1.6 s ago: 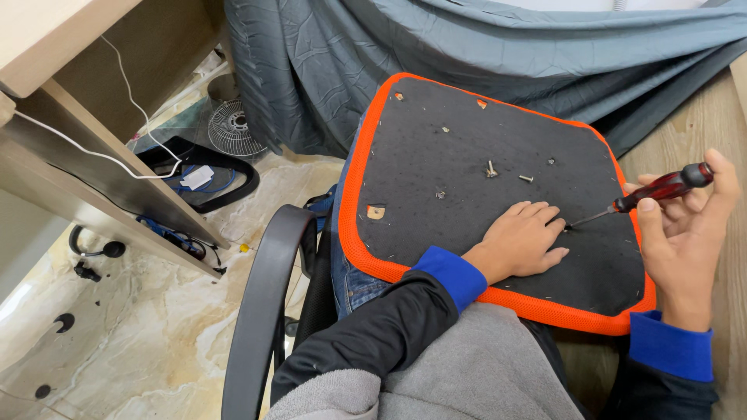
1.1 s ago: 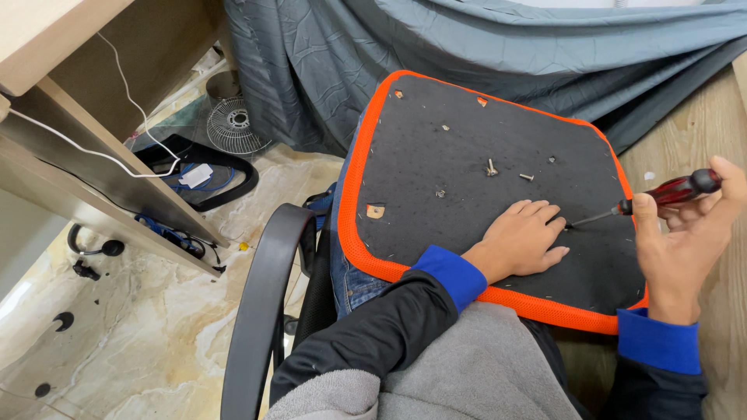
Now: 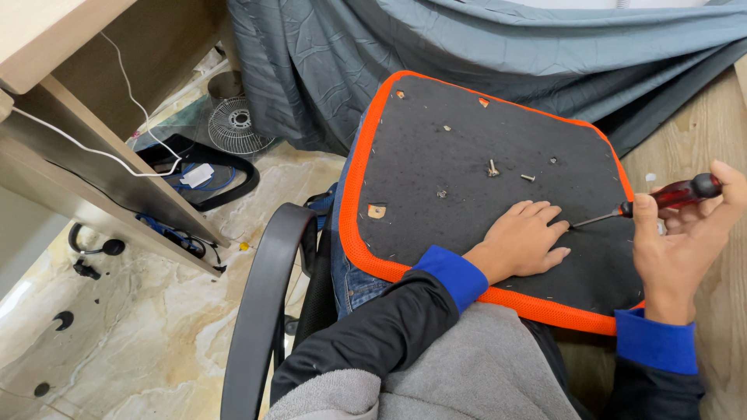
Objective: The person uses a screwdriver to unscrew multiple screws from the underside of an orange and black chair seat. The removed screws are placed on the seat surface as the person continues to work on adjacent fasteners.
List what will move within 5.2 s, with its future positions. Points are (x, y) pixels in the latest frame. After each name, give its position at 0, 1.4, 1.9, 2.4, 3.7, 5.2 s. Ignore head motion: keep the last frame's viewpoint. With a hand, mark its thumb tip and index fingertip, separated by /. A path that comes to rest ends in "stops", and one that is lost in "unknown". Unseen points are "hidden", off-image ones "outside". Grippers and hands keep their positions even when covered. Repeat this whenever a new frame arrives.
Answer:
left hand: (565, 253)/(563, 225) (564, 251)/(562, 223) (566, 251)/(560, 221) (564, 252)/(563, 224) (572, 249)/(558, 201) (559, 223)/(557, 193)
right hand: (643, 200)/(711, 176) (651, 201)/(712, 164) (646, 199)/(715, 169) (650, 196)/(726, 161) (654, 208)/(722, 174) (653, 209)/(723, 176)

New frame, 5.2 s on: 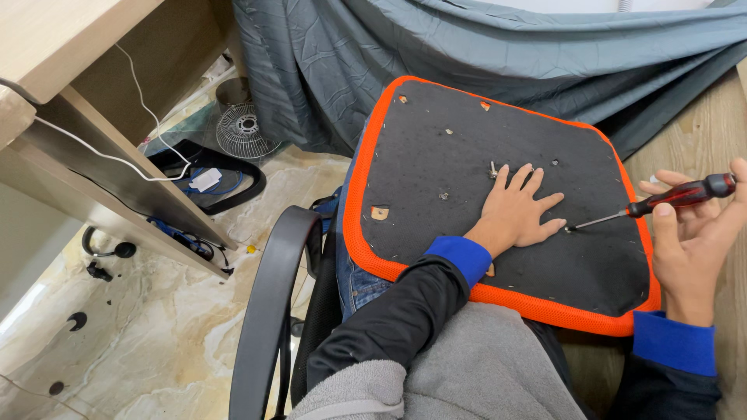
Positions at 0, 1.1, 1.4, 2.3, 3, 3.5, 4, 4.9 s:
left hand: (563, 223)/(561, 193) (550, 209)/(555, 181) (508, 184)/(522, 152) (492, 180)/(495, 167) (535, 205)/(550, 188) (595, 237)/(591, 219) (598, 230)/(589, 221) (588, 230)/(584, 222)
right hand: (656, 209)/(728, 175) (648, 207)/(721, 172) (652, 205)/(726, 168) (662, 204)/(694, 183) (680, 198)/(686, 177) (668, 203)/(682, 177) (644, 199)/(655, 173) (652, 206)/(662, 180)

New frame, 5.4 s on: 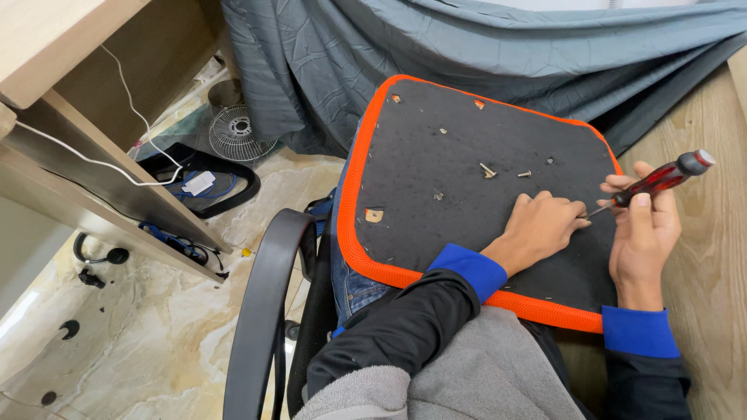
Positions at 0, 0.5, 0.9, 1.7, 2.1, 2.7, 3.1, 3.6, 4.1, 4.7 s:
red and black screwdriver: (648, 186) (645, 188) (647, 188) (653, 190) (648, 190) (661, 195) (658, 198) (659, 198) (652, 197) (653, 190)
left hand: (585, 225)/(577, 219) (585, 225)/(577, 219) (585, 226)/(578, 219) (584, 227)/(578, 221) (584, 227)/(579, 222) (577, 229)/(574, 223) (573, 231)/(566, 211) (577, 231)/(553, 201) (575, 231)/(551, 204) (569, 224)/(573, 218)
right hand: (639, 195)/(640, 171) (634, 190)/(637, 175) (638, 201)/(636, 181) (649, 196)/(648, 175) (683, 204)/(651, 182) (646, 206)/(735, 184) (652, 210)/(728, 179) (645, 205)/(728, 170) (634, 202)/(713, 178) (641, 200)/(716, 162)

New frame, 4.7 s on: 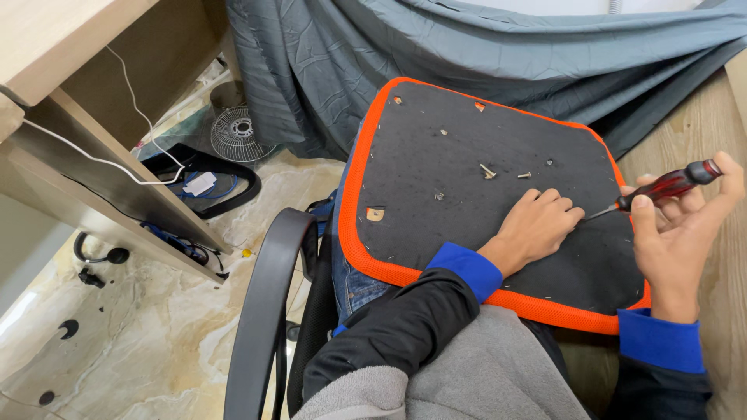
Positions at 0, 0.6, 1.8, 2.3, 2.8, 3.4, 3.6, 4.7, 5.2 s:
right hand: (639, 203)/(713, 166) (644, 200)/(709, 167) (644, 202)/(710, 161) (650, 194)/(716, 163) (655, 196)/(720, 168) (637, 195)/(707, 159) (641, 195)/(711, 160) (643, 194)/(712, 154) (634, 194)/(699, 157)

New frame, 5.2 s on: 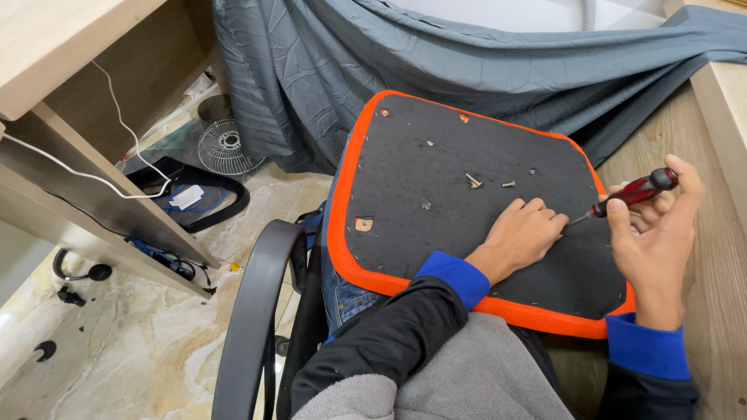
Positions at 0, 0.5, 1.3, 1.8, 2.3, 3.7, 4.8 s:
red and black screwdriver: (621, 198) (627, 202) (623, 204) (632, 200) (635, 206) (641, 212) (627, 202)
left hand: (557, 235)/(555, 229) (558, 235)/(555, 228) (552, 237)/(556, 227) (554, 255)/(548, 229) (553, 254)/(547, 233) (544, 239)/(547, 232) (543, 234)/(553, 231)
right hand: (614, 200)/(671, 164) (610, 201)/(677, 170) (616, 203)/(673, 170) (625, 206)/(684, 169) (624, 211)/(684, 182) (642, 220)/(688, 208) (619, 211)/(679, 177)

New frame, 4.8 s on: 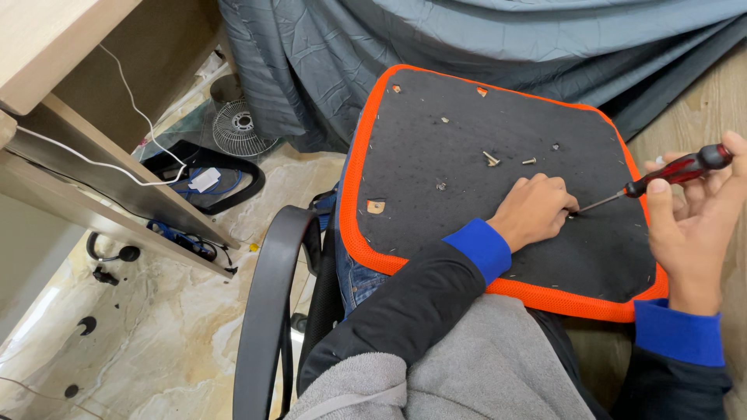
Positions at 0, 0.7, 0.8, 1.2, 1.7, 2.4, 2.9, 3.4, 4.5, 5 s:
left hand: (565, 213)/(575, 209) (563, 211)/(575, 210) (562, 211)/(575, 210) (563, 212)/(575, 211) (561, 215)/(584, 205) (652, 192)/(653, 161) (656, 191)/(646, 168) (607, 207)/(614, 189) (575, 213)/(583, 205) (576, 215)/(582, 204)
right hand: (651, 187)/(724, 148) (661, 186)/(726, 147) (658, 185)/(722, 153) (650, 187)/(722, 156) (658, 186)/(717, 149) (656, 179)/(713, 138) (661, 173)/(718, 134) (658, 176)/(723, 142) (650, 177)/(720, 140) (651, 178)/(717, 144)

